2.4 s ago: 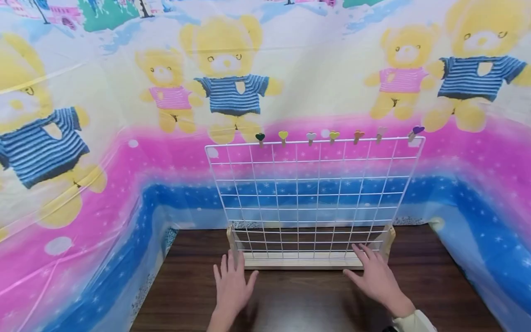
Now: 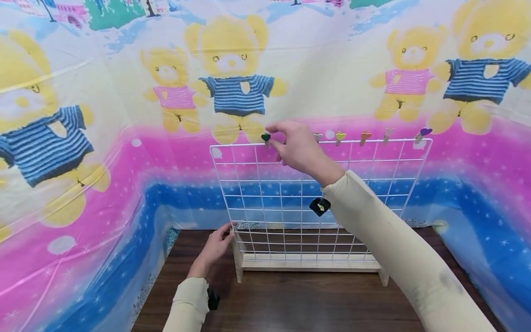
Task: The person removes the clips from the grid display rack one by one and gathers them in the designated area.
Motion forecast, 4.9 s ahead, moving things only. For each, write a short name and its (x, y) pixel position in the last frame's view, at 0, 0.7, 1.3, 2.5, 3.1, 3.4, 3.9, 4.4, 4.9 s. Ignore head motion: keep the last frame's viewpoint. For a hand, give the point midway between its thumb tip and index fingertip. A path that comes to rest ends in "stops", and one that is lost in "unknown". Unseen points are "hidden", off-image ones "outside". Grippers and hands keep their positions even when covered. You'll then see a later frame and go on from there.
dark green heart clip: (266, 139) (265, 139) (264, 137) (280, 230) (282, 264) (280, 275) (278, 290) (278, 294) (277, 294)
right hand: (261, 140) (257, 141) (256, 139) (273, 227) (274, 257) (274, 268) (273, 279) (272, 285) (272, 285)

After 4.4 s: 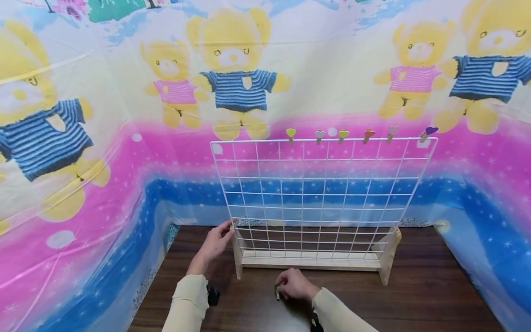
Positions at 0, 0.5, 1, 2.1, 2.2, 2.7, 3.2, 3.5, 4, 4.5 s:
right hand: (271, 282) (271, 282) (271, 280) (285, 237) (286, 230) (285, 196) (281, 151) (281, 138) stops

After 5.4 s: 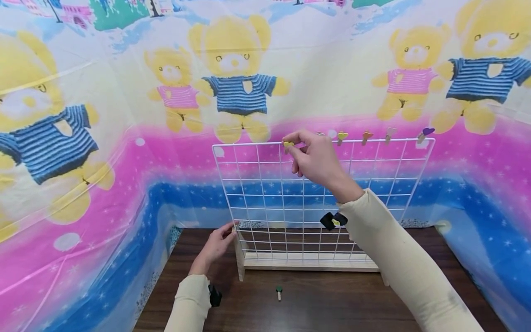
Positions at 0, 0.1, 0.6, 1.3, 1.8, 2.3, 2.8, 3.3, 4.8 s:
yellow heart clip: (288, 146) (288, 152) (290, 186) (294, 235) (296, 263) (295, 281) (294, 289) stops
right hand: (277, 147) (276, 153) (279, 186) (284, 230) (286, 257) (288, 273) (287, 282) (287, 286) (291, 279)

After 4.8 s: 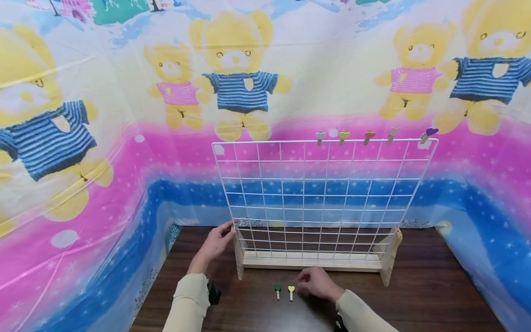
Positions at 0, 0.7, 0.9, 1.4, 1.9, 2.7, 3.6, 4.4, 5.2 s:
white heart clip: (320, 137) (320, 137) (320, 137) (320, 137) (320, 137) (320, 137) (320, 137) (319, 141) (318, 195)
right hand: (290, 278) (299, 255) (300, 248) (307, 218) (312, 182) (312, 138) (309, 138) (309, 142) (307, 193)

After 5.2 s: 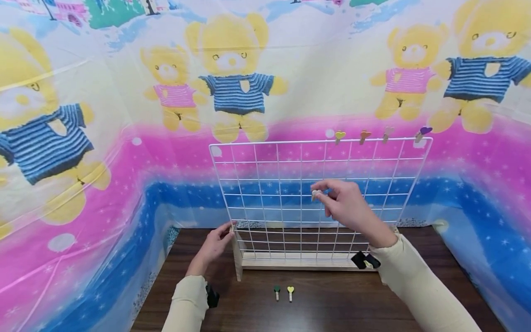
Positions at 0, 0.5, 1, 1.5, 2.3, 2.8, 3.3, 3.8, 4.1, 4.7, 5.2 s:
white heart clip: (315, 195) (313, 229) (310, 258) (308, 281) (306, 296) (307, 297) (306, 293) stops
right hand: (304, 193) (302, 225) (299, 251) (299, 273) (298, 288) (298, 289) (298, 287) (296, 284) (300, 277) (309, 263) (313, 243)

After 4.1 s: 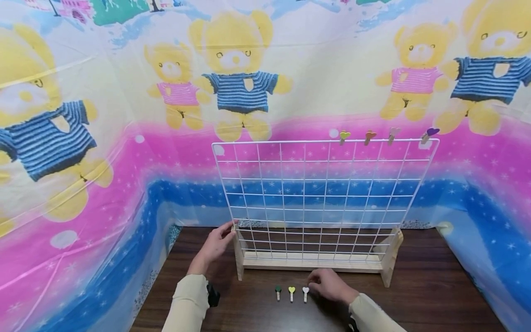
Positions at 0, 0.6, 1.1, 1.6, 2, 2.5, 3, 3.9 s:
right hand: (301, 278) (311, 263) (315, 244) (325, 213) (340, 183) (338, 146) (330, 134) (331, 137)

